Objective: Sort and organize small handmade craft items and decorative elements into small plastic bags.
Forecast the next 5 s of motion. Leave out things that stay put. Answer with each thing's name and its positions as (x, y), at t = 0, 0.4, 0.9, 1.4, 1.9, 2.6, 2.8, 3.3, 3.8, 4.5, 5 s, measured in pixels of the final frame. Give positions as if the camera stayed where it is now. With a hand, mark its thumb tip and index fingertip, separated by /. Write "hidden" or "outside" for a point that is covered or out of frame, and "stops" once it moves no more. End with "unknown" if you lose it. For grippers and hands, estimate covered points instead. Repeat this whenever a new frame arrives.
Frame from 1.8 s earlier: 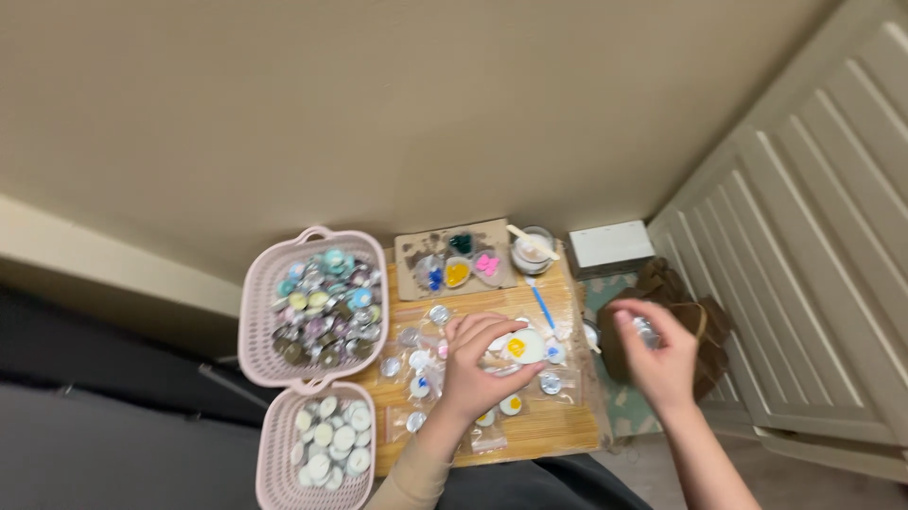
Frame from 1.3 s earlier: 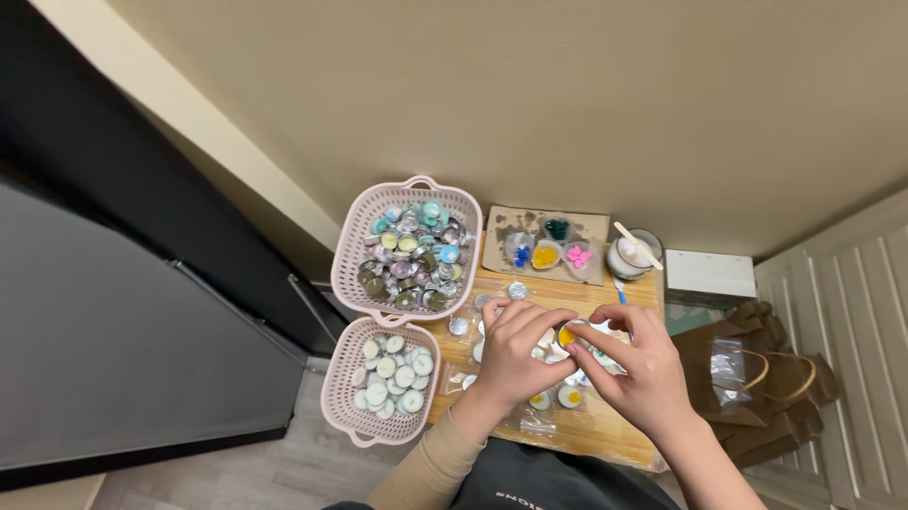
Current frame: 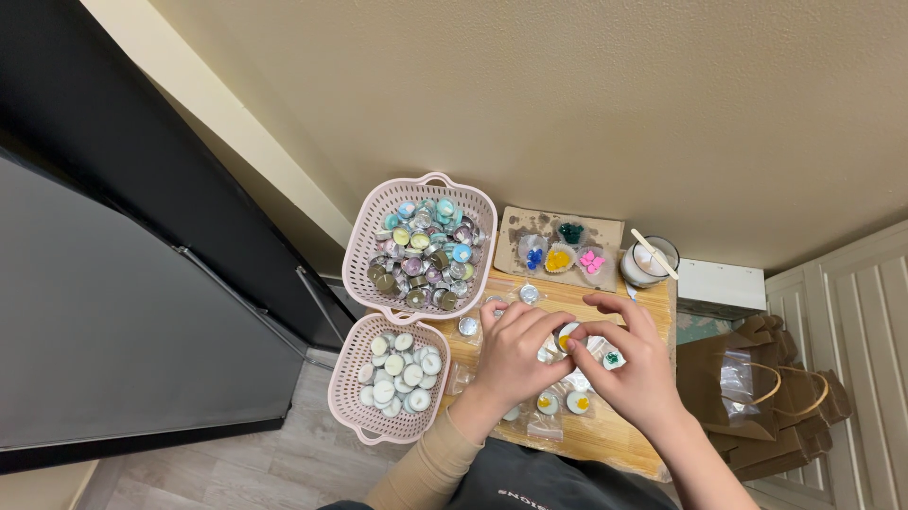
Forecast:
white tealight candle: (569, 337) (560, 334) (555, 328) (495, 334) (432, 342) (398, 366) hidden hidden hidden hidden hidden
yellow flower decoration: (565, 341) (564, 337) (577, 312) hidden hidden hidden hidden hidden hidden hidden hidden
white tealight candle: (529, 293) (529, 293) (529, 293) (529, 293) (529, 293) (533, 281) (541, 277) (536, 342) (542, 352) hidden hidden
small clear zip bag: (529, 295) (529, 295) (529, 295) (529, 295) (529, 295) (531, 283) (541, 278) (542, 321) (566, 353) (586, 354) (574, 353)
green flower decoration: hidden hidden hidden hidden hidden hidden hidden (557, 349) (537, 349) hidden hidden
left hand: (573, 351)/(568, 321) (570, 351)/(560, 320) (562, 349)/(553, 315) (504, 353)/(493, 317) (444, 358)/(432, 328) (416, 369)/(397, 340) (419, 350)/(403, 328) (537, 330)/(546, 319) (552, 322)/(560, 322) (584, 349)/(583, 343) (568, 347)/(559, 351)
right hand: (573, 346)/(579, 334) (576, 340)/(576, 335) (589, 318)/(587, 312) (585, 258)/(589, 255) (579, 263)/(581, 260) (538, 298)/(560, 285) (552, 293)/(566, 286) (564, 368)/(578, 353) (604, 336)/(593, 335) (595, 337)/(588, 338) (581, 352)/(585, 374)

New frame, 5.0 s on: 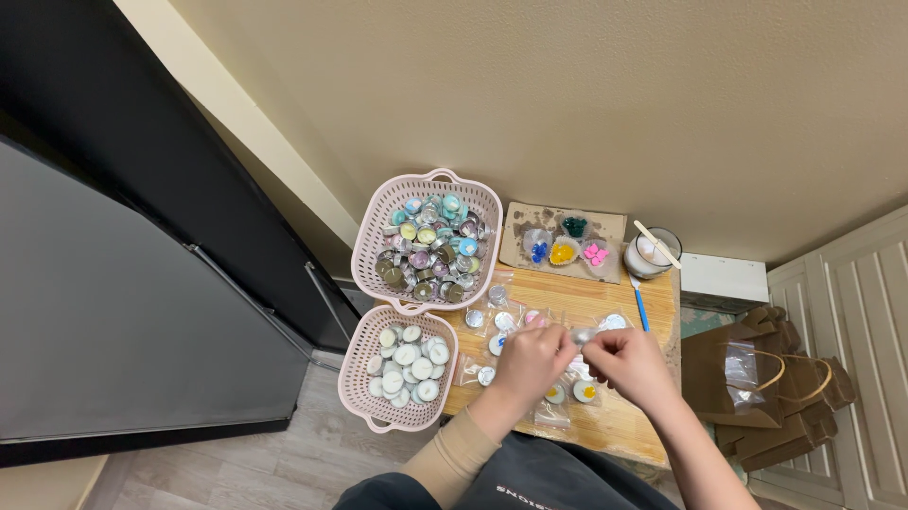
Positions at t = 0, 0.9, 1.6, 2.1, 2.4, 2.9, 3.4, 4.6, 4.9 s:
white tealight candle: hidden hidden hidden (575, 349) (579, 344) (591, 345) (606, 350) (605, 339) (599, 338)
small clear zip bag: (580, 339) (582, 333) (595, 357) (590, 346) (592, 344) (601, 345) (608, 352) (558, 322) (551, 317)
green flower decoration: hidden hidden hidden (568, 351) (570, 346) (578, 346) (591, 350) (570, 330) (558, 327)
left hand: (572, 339)/(563, 343) (582, 352)/(591, 306) (598, 378)/(598, 342) (563, 333)/(568, 336) (563, 329)/(561, 345) (563, 334)/(564, 344) (566, 344)/(567, 345) (568, 362)/(572, 289) (579, 367)/(585, 312)
right hand: (584, 344)/(589, 366) (603, 335)/(620, 339) (582, 359)/(584, 369) (599, 352)/(588, 346) (599, 353)/(591, 348) (614, 354)/(606, 347) (626, 363)/(616, 362) (617, 335)/(610, 340) (614, 336)/(606, 339)

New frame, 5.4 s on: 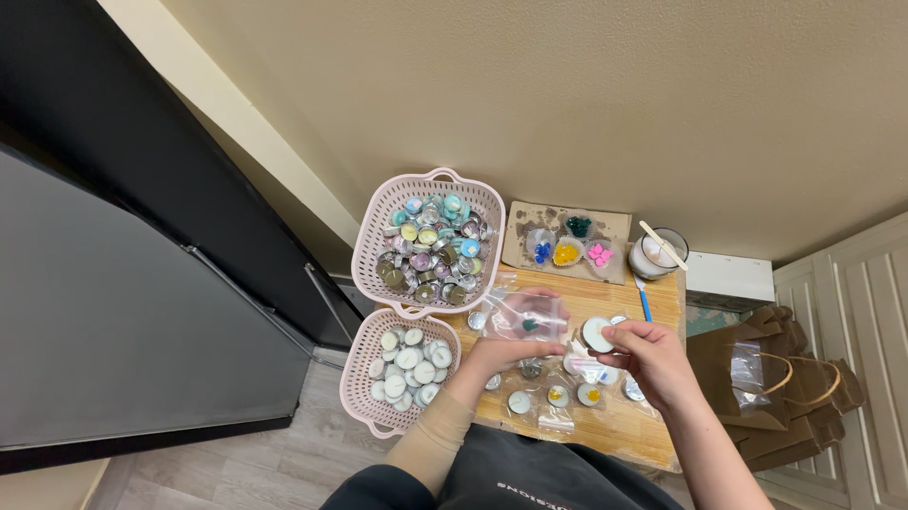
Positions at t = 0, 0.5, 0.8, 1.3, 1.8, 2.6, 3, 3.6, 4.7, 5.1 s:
small clear zip bag: (525, 316) (498, 319) (492, 322) (539, 325) (557, 328) (549, 323) (537, 313) (507, 323) (542, 272) (562, 284)
green flower decoration: (529, 324) (503, 326) (496, 330) (543, 330) (562, 335) (558, 330) hidden hidden hidden hidden
left hand: (560, 355)/(556, 299) (536, 353)/(526, 298) (529, 358)/(523, 300) (571, 365)/(573, 307) (586, 366)/(595, 314) (578, 362)/(581, 308) (571, 354)/(576, 302) (513, 325)/(528, 312) (547, 303)/(551, 307) (560, 317)/(564, 322)
right hand: (610, 332)/(601, 335) (473, 359)/(473, 330) (454, 360)/(445, 340) (583, 336)/(583, 320) (586, 348)/(569, 323) (570, 339)/(560, 313) (572, 337)/(566, 319) (585, 233)/(588, 227) (562, 305)/(560, 312) (583, 322)/(576, 324)

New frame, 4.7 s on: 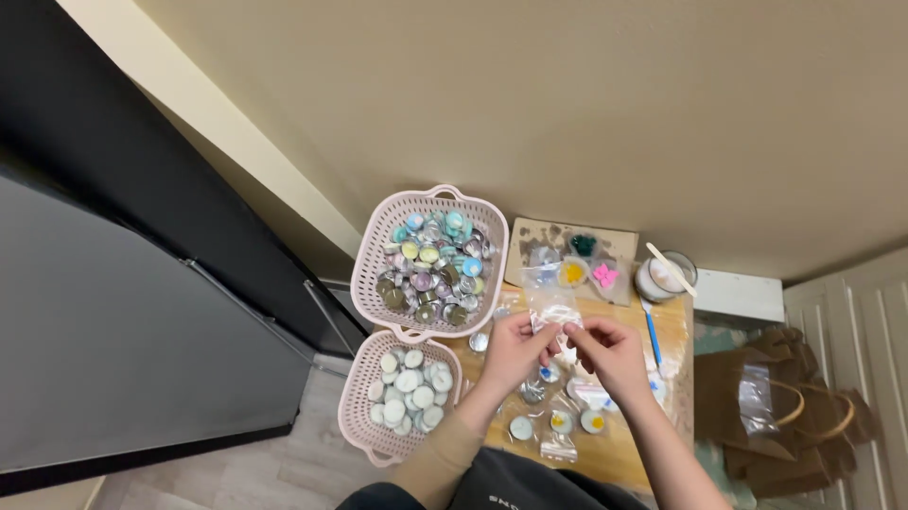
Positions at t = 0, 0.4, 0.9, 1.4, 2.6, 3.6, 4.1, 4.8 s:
small clear zip bag: (550, 299) (572, 313) (586, 326) (574, 320) hidden hidden hidden hidden
white tealight candle: (637, 359) (637, 359) (637, 359) (637, 359) (637, 359) (623, 354) (636, 352) (594, 417)
small clear zip bag: (628, 364) (628, 364) (628, 364) (628, 364) (628, 364) (615, 360) (637, 350) (619, 403)
left hand: (556, 333)/(560, 337) (570, 349)/(574, 353) (569, 355)/(570, 362) (571, 356)/(574, 356) (516, 360)/(528, 363) (511, 359)/(522, 360) (519, 357)/(527, 356) (581, 377)/(594, 367)
right hand: (572, 334)/(569, 341) (594, 354)/(586, 355) (602, 356)/(595, 359) (594, 358)/(585, 362) (765, 410)/(771, 418) (598, 358)/(622, 338) (624, 332)/(628, 332) (646, 365)/(628, 358)

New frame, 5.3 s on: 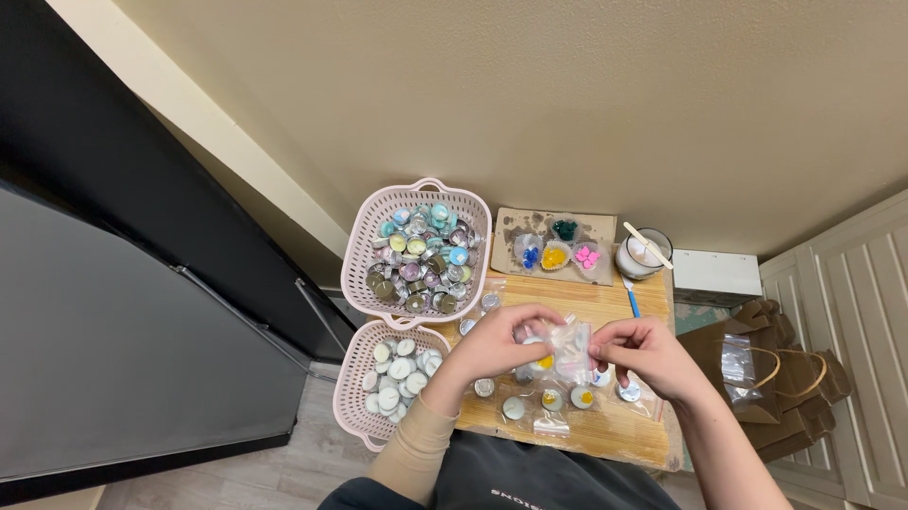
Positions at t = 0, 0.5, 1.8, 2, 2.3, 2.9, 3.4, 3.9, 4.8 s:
white tealight candle: (539, 356) hidden (542, 346) (541, 341) (554, 339) (551, 323) (563, 334) (572, 337) (553, 332)
small clear zip bag: (562, 350) (575, 334) (566, 341) (564, 336) (571, 336) (568, 323) (574, 333) (576, 335) (537, 334)
yellow flower decoration: (545, 361) hidden (543, 347) (541, 342) (550, 338) (555, 324) (566, 336) (563, 338) (518, 338)
left hand: (550, 350)/(560, 325) (581, 349)/(572, 337) (579, 370)/(575, 316) (573, 360)/(572, 310) (578, 352)/(580, 315) (541, 319)/(545, 301) (550, 335)/(563, 328) (543, 341)/(553, 328) (547, 357)/(545, 314)
right hand: (595, 350)/(589, 354) (584, 338)/(577, 339) (593, 333)/(596, 332) (584, 340)/(580, 327) (574, 337)/(562, 338) (578, 323)/(568, 321) (589, 334)/(578, 338) (602, 343)/(591, 339) (584, 330)/(575, 328)

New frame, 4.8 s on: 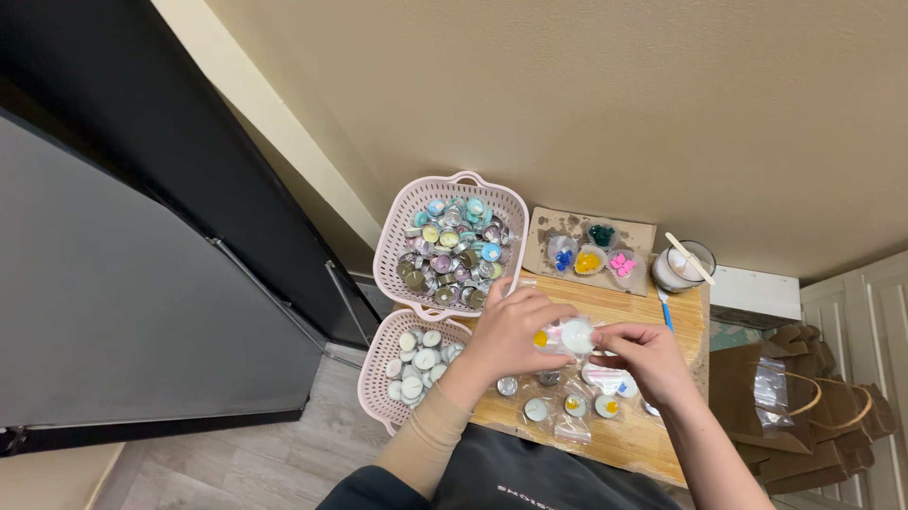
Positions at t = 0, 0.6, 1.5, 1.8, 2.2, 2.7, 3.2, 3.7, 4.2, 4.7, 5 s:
small clear zip bag: (562, 336) (500, 320) (579, 327) (594, 337) (601, 339) (595, 340) (597, 336) (594, 332) (599, 331) (602, 327) (600, 321)
yellow flower decoration: (541, 339) (478, 327) (554, 328) (570, 334) (575, 336) (569, 339) (573, 339) (577, 338) (578, 338) (584, 333) (592, 329)
left hand: (568, 361)/(570, 318) (513, 343)/(510, 293) (584, 347)/(600, 305) (602, 356)/(619, 318) (610, 359)/(626, 319) (601, 358)/(620, 321) (600, 360)/(620, 315) (564, 325)/(569, 318) (568, 320)/(572, 312) (563, 314)/(568, 307) (560, 311)/(567, 297)
right hand: (605, 338)/(596, 335) (484, 362)/(492, 358) (605, 328)/(570, 315) (624, 326)/(586, 316) (634, 335)/(589, 324) (589, 346)/(579, 342) (581, 344)/(571, 338) (590, 338)/(576, 329) (589, 343)/(584, 339) (599, 341)/(594, 335) (608, 339)/(604, 331)

